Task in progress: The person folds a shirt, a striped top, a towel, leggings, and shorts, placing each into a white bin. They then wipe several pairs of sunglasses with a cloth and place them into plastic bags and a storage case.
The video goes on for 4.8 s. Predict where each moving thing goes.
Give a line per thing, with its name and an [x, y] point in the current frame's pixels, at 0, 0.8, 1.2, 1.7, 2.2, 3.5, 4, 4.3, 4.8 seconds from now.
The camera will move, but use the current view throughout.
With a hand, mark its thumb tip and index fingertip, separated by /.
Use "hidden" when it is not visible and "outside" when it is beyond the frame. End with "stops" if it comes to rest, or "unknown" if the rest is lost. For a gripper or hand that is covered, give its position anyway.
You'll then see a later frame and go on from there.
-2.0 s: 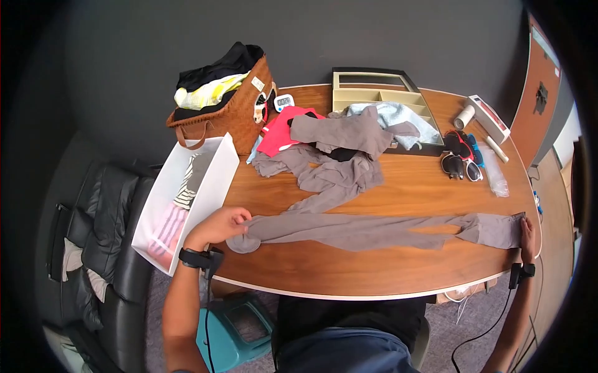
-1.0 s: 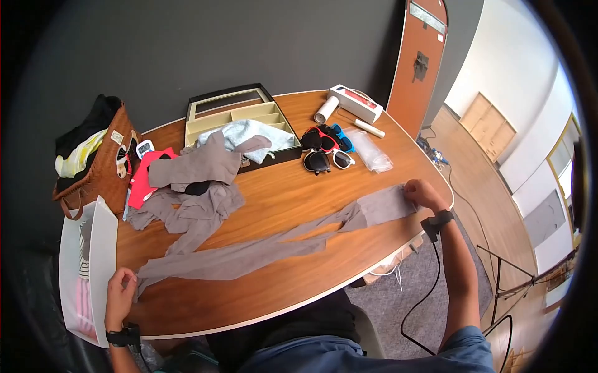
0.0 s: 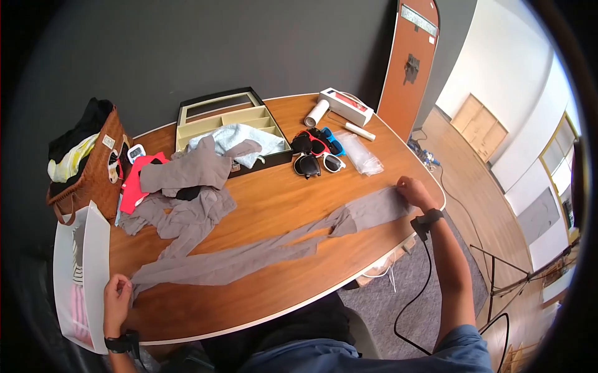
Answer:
grey tights: [276, 249] [272, 264] [269, 267] [273, 264] [253, 265] [256, 221] [236, 243] [245, 237] [272, 229]
left hand: [129, 284]/[128, 285] [112, 270]/[112, 272] [126, 275]/[125, 276] [170, 254]/[165, 247] [129, 279]/[125, 276] [136, 279]/[134, 270] [113, 263]/[114, 262] [121, 276]/[118, 264] [138, 313]/[134, 303]
right hand: [401, 187]/[400, 184] [423, 202]/[427, 205] [424, 209]/[425, 205] [384, 204]/[382, 197] [389, 191]/[389, 192] [385, 196]/[384, 186] [386, 195]/[386, 190] [386, 195]/[386, 192] [414, 227]/[414, 219]

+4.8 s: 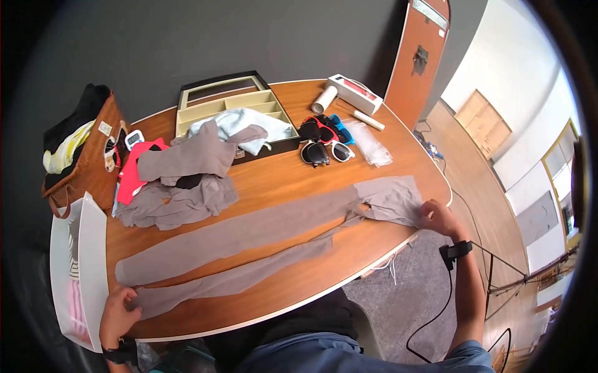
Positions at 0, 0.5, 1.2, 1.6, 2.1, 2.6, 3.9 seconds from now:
grey tights: [278, 222] [279, 224] [274, 219] [273, 220] [253, 240] [249, 247] [266, 242]
left hand: [136, 311]/[132, 300] [132, 307]/[131, 301] [118, 263]/[114, 254] [126, 276]/[118, 257] [112, 266]/[113, 262] [92, 268]/[94, 267] [148, 275]/[147, 272]
right hand: [423, 223]/[423, 214] [423, 219]/[423, 216] [412, 175]/[415, 173] [416, 185]/[420, 173] [417, 183]/[414, 178] [426, 180]/[422, 173] [353, 213]/[351, 206]

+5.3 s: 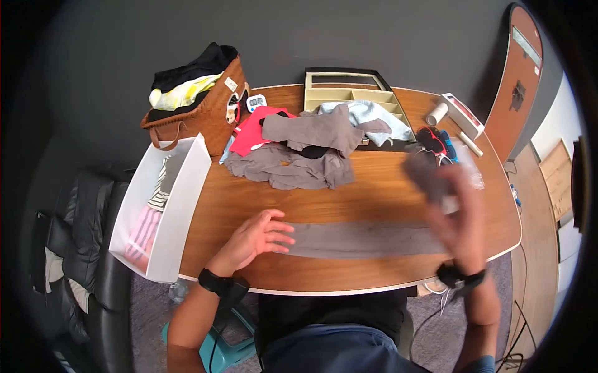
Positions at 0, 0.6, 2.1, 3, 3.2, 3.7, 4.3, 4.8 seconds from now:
grey tights: [383, 239] [347, 234] [333, 236] [293, 248] [279, 258] [150, 184] [171, 168] [179, 157]
left hand: [268, 218]/[282, 218] [267, 232]/[259, 205] [318, 253]/[321, 246] [285, 246]/[270, 211] [282, 261]/[279, 218] [144, 177]/[149, 168] [172, 170]/[167, 159] [190, 171]/[194, 162]
right hand: [432, 207]/[436, 174] [436, 229]/[447, 222] [367, 230]/[370, 206] [309, 248]/[317, 237] [289, 252]/[293, 233] [307, 228]/[303, 216] [307, 226]/[303, 216] [306, 229]/[304, 223]

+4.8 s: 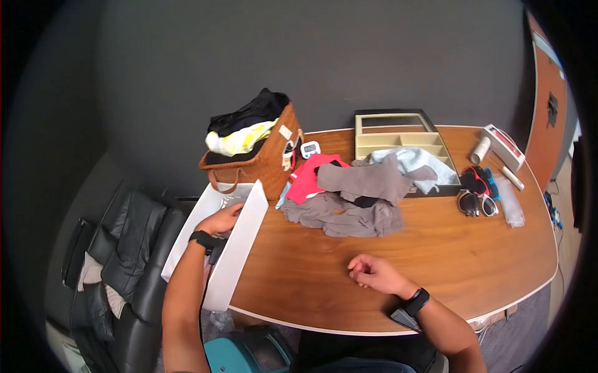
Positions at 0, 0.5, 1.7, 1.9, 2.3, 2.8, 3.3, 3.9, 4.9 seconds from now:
grey tights: [237, 201] [232, 214] stops
grey tights: [366, 180] [366, 180] [356, 238] [353, 249] [351, 271] [374, 266] [440, 270] [403, 264] [421, 276]
left hand: [248, 215]/[252, 206] [359, 200]/[362, 178] [334, 232]/[344, 224] [336, 243]/[342, 230] [349, 264]/[357, 256] [314, 245]/[319, 239] [391, 293]/[394, 269] [278, 266]/[285, 249] [269, 278]/[270, 258]
right hand: [353, 275]/[352, 269] [356, 273]/[347, 274] [373, 258]/[366, 240] [365, 278]/[356, 264] [363, 279]/[362, 256] [422, 263]/[428, 245] [523, 245]/[520, 177] [545, 239]/[547, 218] [538, 263]/[543, 253]

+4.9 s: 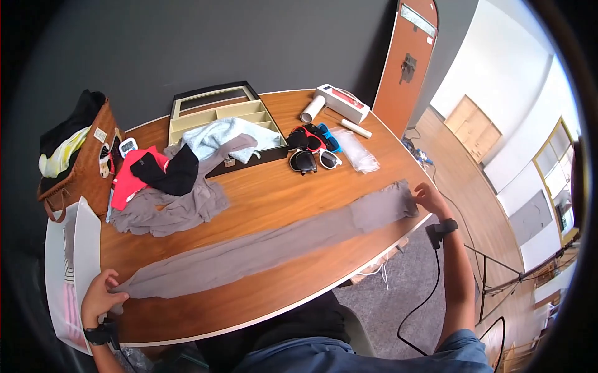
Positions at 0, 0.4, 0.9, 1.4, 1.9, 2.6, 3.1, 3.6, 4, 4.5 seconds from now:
grey tights: [276, 248] [274, 247] [261, 253] [238, 260] [248, 256] [249, 263] [251, 265] [258, 263] [255, 264] [281, 251]
left hand: [127, 301]/[117, 280] [119, 295]/[116, 289] [117, 290]/[115, 287] [112, 286]/[110, 281] [120, 299]/[118, 296] [120, 310]/[122, 310] [110, 287]/[113, 289] [142, 327]/[136, 312] [116, 311]/[119, 306] [118, 261]/[116, 243]
right hand: [414, 199]/[416, 189] [412, 200]/[416, 199] [420, 174]/[416, 167] [427, 167]/[420, 164] [430, 165]/[423, 162] [428, 166]/[421, 164] [426, 161]/[419, 158] [416, 188]/[420, 178] [418, 200]/[418, 190] [407, 171]/[409, 159]

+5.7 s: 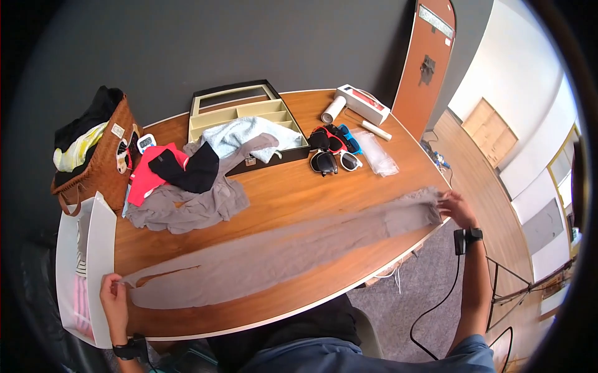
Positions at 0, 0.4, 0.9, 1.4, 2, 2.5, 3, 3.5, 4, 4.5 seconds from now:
grey tights: [290, 250] [293, 255] [290, 258] [280, 265] [234, 277] [238, 274] [223, 278] [259, 261] [230, 274] [243, 265]
left hand: [119, 286]/[119, 281] [125, 296]/[124, 290] [123, 297]/[125, 287] [146, 297]/[138, 283] [203, 281]/[217, 261] [177, 281]/[180, 259] [140, 292]/[141, 275] [171, 292]/[163, 276] [171, 284]/[170, 274] [232, 289]/[235, 277]
right hand: [445, 199]/[445, 198] [437, 208]/[438, 208] [436, 209]/[440, 210] [453, 179]/[448, 174] [256, 307]/[228, 262] [318, 233]/[328, 223] [322, 242]/[324, 233] [338, 199]/[336, 172] [281, 236]/[287, 219] [266, 240]/[271, 231]

